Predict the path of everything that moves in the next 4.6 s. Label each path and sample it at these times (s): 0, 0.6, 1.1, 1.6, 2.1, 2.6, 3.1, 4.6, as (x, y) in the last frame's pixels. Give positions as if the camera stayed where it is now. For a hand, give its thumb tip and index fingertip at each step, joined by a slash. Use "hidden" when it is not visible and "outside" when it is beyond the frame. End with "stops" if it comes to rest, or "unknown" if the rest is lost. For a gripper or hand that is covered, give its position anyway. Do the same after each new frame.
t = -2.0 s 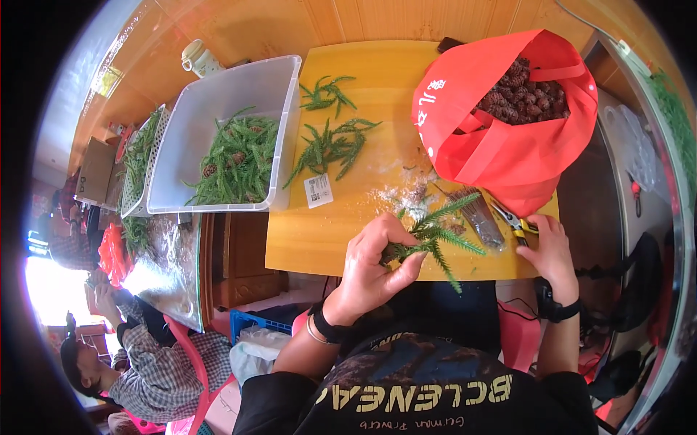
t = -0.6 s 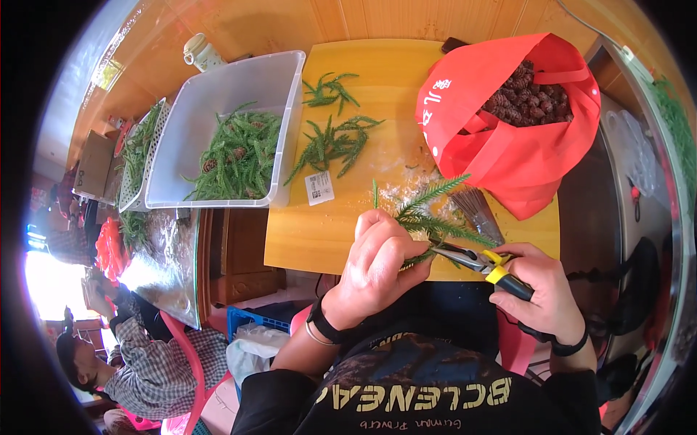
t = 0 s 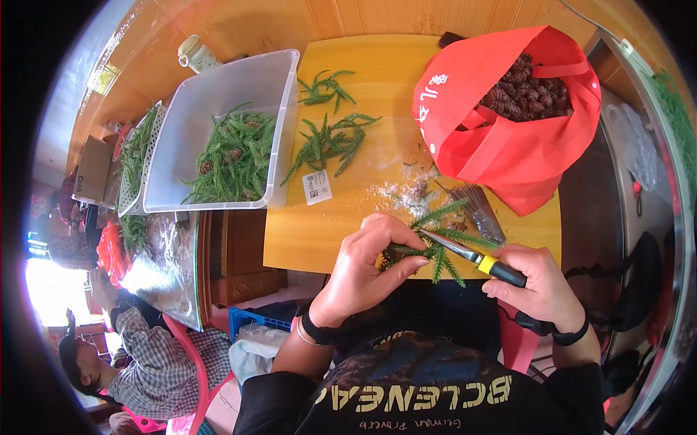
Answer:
yellow and black needle-nose pliers: (479, 260) (469, 252) (460, 267) (462, 272) (451, 255) (441, 256) (443, 256) (514, 216)
green artificial pine sprig: (427, 246) (421, 234) (415, 230) (416, 236) (411, 236) (397, 230) stops
left hand: (424, 266)/(414, 250) (423, 254)/(405, 238) (417, 271)/(373, 266) (414, 279)/(372, 279) (413, 263)/(361, 253) (402, 267)/(357, 261) (407, 274)/(351, 258) (402, 269)/(345, 213)
right hand: (483, 290)/(509, 280) (482, 287)/(489, 265) (479, 286)/(489, 261) (489, 283)/(494, 269) (470, 272)/(476, 253) (459, 278)/(458, 249) (470, 267)/(468, 246) (525, 249)/(532, 236)

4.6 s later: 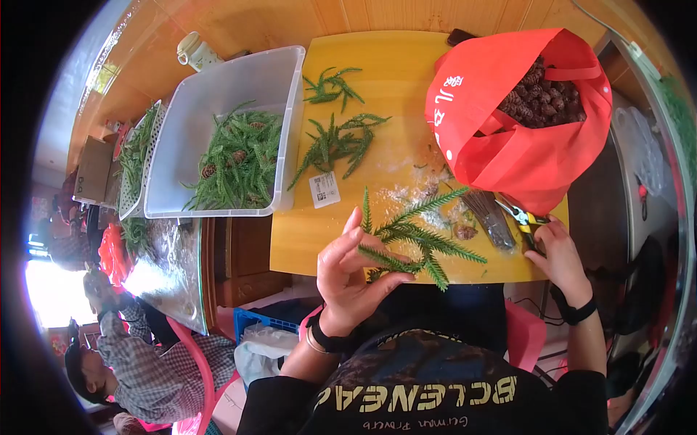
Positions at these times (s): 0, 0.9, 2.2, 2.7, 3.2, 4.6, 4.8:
green artificial pine sprig: (409, 238) (406, 229) (427, 269) (429, 271) (420, 237) (427, 248) (427, 249)
small frosted pine cone: (465, 232) (489, 233) (478, 263) (480, 255) (498, 287) (440, 260) (439, 262)
left hand: (415, 279)/(361, 226) (400, 244)/(387, 213) (433, 287)/(435, 245) (420, 272)/(418, 258) (406, 244)/(394, 232) (420, 257)/(417, 249) (425, 257)/(416, 248)
right hand: (534, 253)/(541, 240) (486, 243)/(476, 224) (452, 278)/(475, 261) (453, 273)/(476, 256) (477, 297)/(482, 269) (434, 270)/(449, 227) (433, 270)/(450, 226)

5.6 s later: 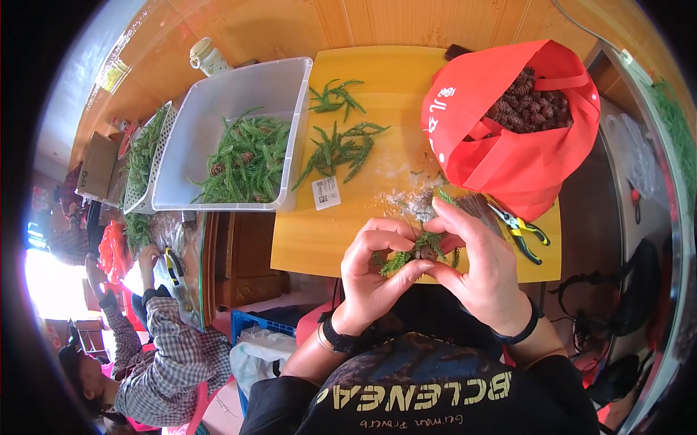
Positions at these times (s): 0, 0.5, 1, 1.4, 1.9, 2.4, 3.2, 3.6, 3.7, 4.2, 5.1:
yellow and black needle-nose pliers: (514, 225) (514, 225) (514, 225) (514, 225) (514, 225) (514, 225) (514, 225) (512, 224) (513, 224) (536, 239) (494, 271)
green artificial pine sprig: (420, 248) (417, 245) (429, 256) (430, 274) (422, 275) (424, 277) (426, 268) (424, 272) (423, 276) (417, 294) (417, 301)
small frosted pine cone: (426, 254) (421, 254) hidden hidden hidden hidden hidden (416, 279) (411, 282) (398, 291) (406, 302)
left hand: (428, 267)/(408, 246) (424, 264)/(400, 247) (430, 265)/(418, 257) (440, 283)/(429, 269) (439, 282)/(424, 267) (445, 289)/(428, 270) (436, 284)/(422, 265) (420, 296)/(399, 264) (415, 297)/(395, 264) (394, 303)/(387, 267) (396, 313)/(403, 279)
right hand: (427, 264)/(437, 202) (422, 273)/(431, 210) (440, 267)/(435, 224) (443, 277)/(444, 253) (439, 273)/(451, 258) (445, 283)/(454, 268) (454, 274)/(444, 244) (522, 251)/(528, 228) (523, 251)/(529, 228) (540, 265)/(548, 260) (502, 293)/(519, 275)

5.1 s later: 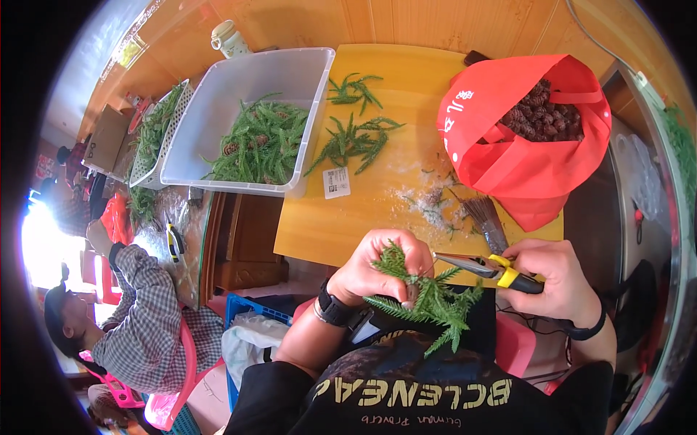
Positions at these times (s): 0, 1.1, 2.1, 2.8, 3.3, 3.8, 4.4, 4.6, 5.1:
yellow and black needle-nose pliers: (499, 271) (496, 276) (490, 271) (499, 245) (489, 260) (494, 245) stops
green artificial pine sprig: (423, 293) (424, 297) (424, 296) (421, 233) (425, 289) (421, 249) (425, 256) (421, 268) (421, 252)
small frosted pine cone: (412, 293) (414, 297) (412, 295) (411, 291) (411, 287) (422, 254) (418, 255) (408, 266) (415, 254)
left hand: (401, 303)/(409, 270) (410, 305)/(405, 273) (407, 300)/(408, 269) (428, 246)/(418, 228) (403, 281)/(406, 257) (426, 251)/(413, 232) (415, 258)/(413, 226) (404, 260)/(406, 234) (420, 255)/(408, 231)
right hand: (505, 294)/(522, 278) (510, 296)/(528, 280) (505, 285)/(523, 272) (515, 279)/(535, 264) (503, 287)/(518, 266) (510, 269)/(528, 258) (510, 279)/(527, 257) (502, 280)/(516, 259) (503, 270)/(523, 257)

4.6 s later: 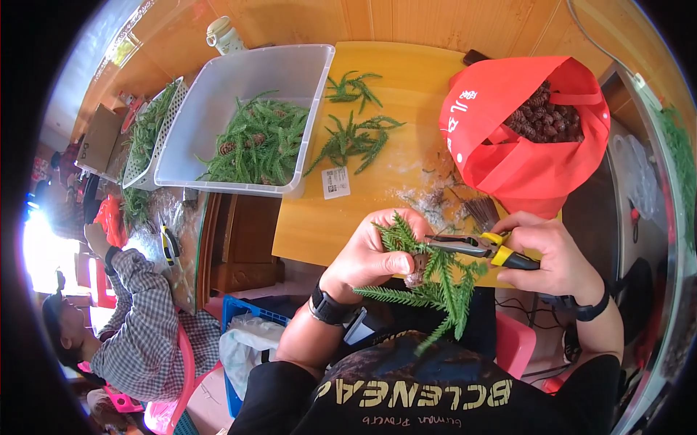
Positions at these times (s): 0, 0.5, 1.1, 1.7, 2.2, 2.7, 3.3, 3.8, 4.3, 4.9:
yellow and black needle-nose pliers: (491, 249) (494, 246) (491, 225) (500, 218) stops
green artificial pine sprig: (429, 272) (428, 256) (427, 260) (455, 293) (447, 268) (450, 295) (447, 296) (451, 271) (455, 282) (454, 287)
small frosted pine cone: (416, 270) (422, 258) (418, 262) (447, 290) (444, 292) (442, 294) (437, 296) hidden hidden hidden
left hand: (413, 265)/(412, 237) (427, 259)/(414, 234) (419, 264)/(413, 236) (451, 287)/(453, 264) (453, 284)/(448, 261) (448, 298)/(448, 271) (445, 299)/(442, 273) (455, 291)/(448, 265) (459, 296)/(456, 272) (458, 291)/(456, 268)
right hand: (506, 281)/(520, 260) (507, 271)/(527, 258) (499, 247)/(512, 239) (474, 278)/(480, 256) (470, 265)/(479, 253) (470, 283)/(475, 263) (477, 281)/(483, 259) (483, 270)/(492, 252) (487, 277)/(498, 268) (487, 274)/(497, 261)

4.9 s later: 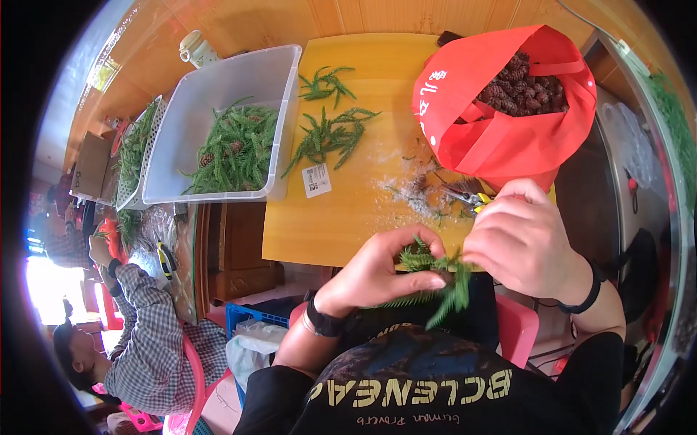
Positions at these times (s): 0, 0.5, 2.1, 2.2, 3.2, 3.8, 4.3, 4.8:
yellow and black needle-nose pliers: (477, 200) (477, 200) (477, 200) (477, 200) (496, 204) (479, 247) (476, 249) (483, 249)
green artificial pine sprig: (436, 276) (435, 289) (438, 270) (440, 269) (418, 265) (410, 275) (409, 273) (414, 254)
small frosted pine cone: hidden (429, 288) hidden hidden (406, 262) (392, 264) (393, 263) hidden
left hand: (442, 280)/(437, 256) (435, 288)/(436, 262) (444, 287)/(444, 262) (444, 285)/(443, 259) (410, 247)/(415, 232) (394, 244)/(409, 244) (399, 244)/(411, 244) (413, 252)/(407, 239)
right hand: (470, 260)/(478, 246) (471, 264)/(475, 250) (472, 260)/(474, 246) (472, 259)/(474, 243) (505, 231)/(516, 221) (485, 276)/(495, 265) (482, 274)/(496, 267) (486, 273)/(509, 268)

